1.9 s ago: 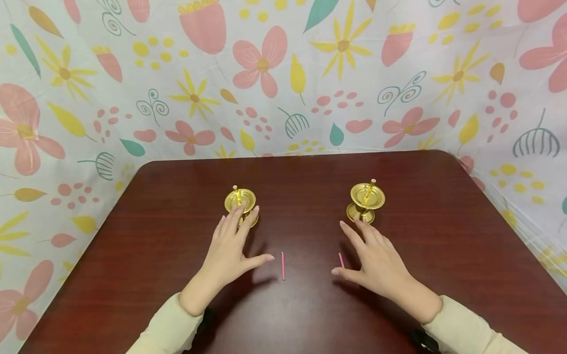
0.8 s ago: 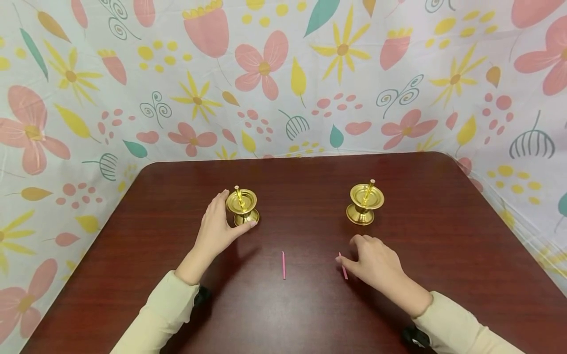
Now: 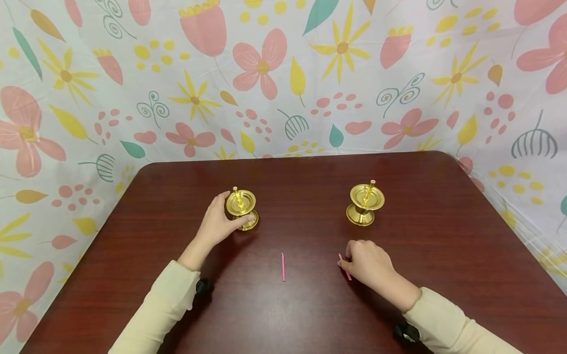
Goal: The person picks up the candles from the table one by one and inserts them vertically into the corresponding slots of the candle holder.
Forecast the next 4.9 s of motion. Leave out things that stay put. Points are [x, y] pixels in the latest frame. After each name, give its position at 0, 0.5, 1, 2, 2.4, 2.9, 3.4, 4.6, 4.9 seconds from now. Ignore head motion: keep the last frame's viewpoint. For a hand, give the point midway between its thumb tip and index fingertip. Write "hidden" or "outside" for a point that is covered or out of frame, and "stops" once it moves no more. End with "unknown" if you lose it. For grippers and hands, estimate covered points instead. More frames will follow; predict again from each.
thin pink candle: [345, 267] [346, 262] [346, 262] [345, 249] [338, 231] [324, 215] [310, 205] [269, 184] [256, 180]
right hand: [354, 264] [357, 264] [361, 267] [357, 252] [349, 234] [335, 218] [318, 206] [278, 186] [264, 180]

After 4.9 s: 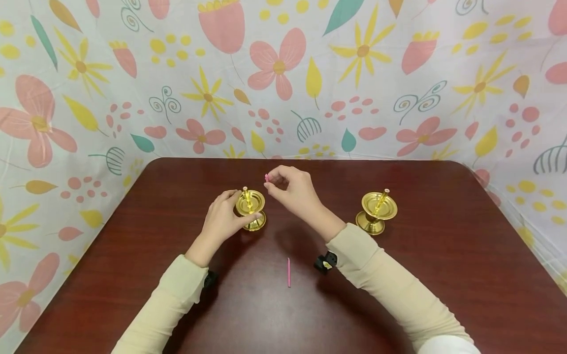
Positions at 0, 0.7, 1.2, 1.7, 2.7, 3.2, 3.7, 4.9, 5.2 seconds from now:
thin pink candle: [268, 183] [247, 178] stops
right hand: [276, 183] [256, 177] [251, 177] [251, 177] [252, 179] [253, 181] [252, 182] [256, 179] [264, 175]

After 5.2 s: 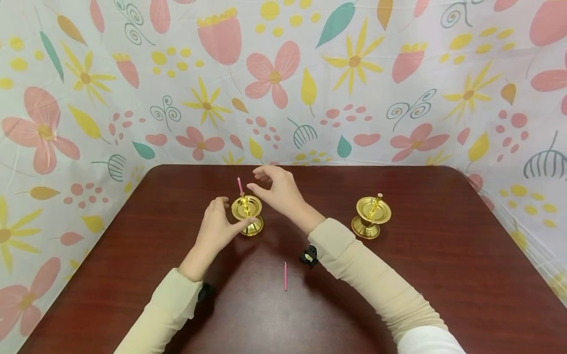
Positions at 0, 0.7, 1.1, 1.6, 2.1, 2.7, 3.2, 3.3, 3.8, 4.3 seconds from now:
left hand: [250, 210] [264, 220] [277, 235] [287, 250] [291, 257] [290, 266] [292, 273] [292, 272] [291, 276] [292, 277]
right hand: [260, 180] [294, 179] [316, 185] [348, 193] [372, 198] [386, 206] [386, 209] stops

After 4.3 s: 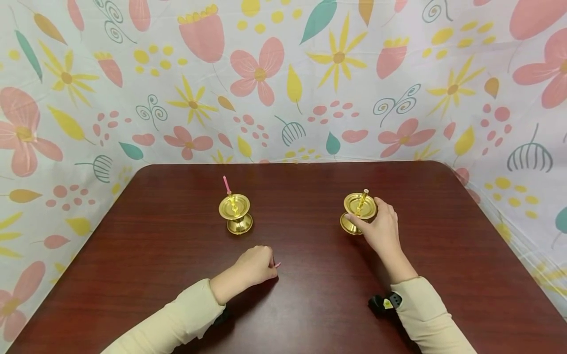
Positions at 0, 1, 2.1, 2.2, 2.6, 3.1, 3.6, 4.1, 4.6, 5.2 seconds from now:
thin pink candle: [275, 266] [275, 259] [279, 242] [280, 240] [291, 232] [300, 226] [307, 217] [312, 209] [315, 201] [325, 197]
left hand: [280, 275] [281, 264] [289, 244] [290, 242] [301, 234] [311, 228] [318, 219] [323, 211] [326, 202] [336, 198]

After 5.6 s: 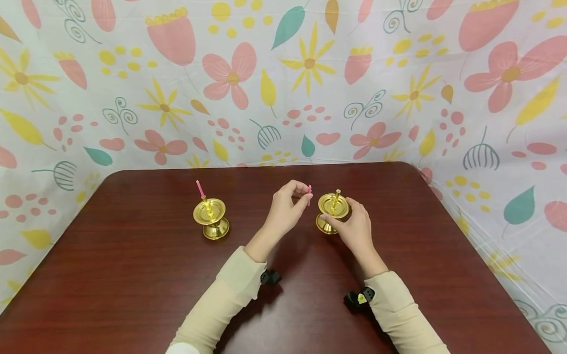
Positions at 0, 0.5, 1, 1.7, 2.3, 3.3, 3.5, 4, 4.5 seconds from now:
thin pink candle: [309, 194] [318, 188] [329, 182] [340, 179] stops
left hand: [319, 193] [327, 187] [339, 180] [350, 178] [351, 179] [352, 180] stops

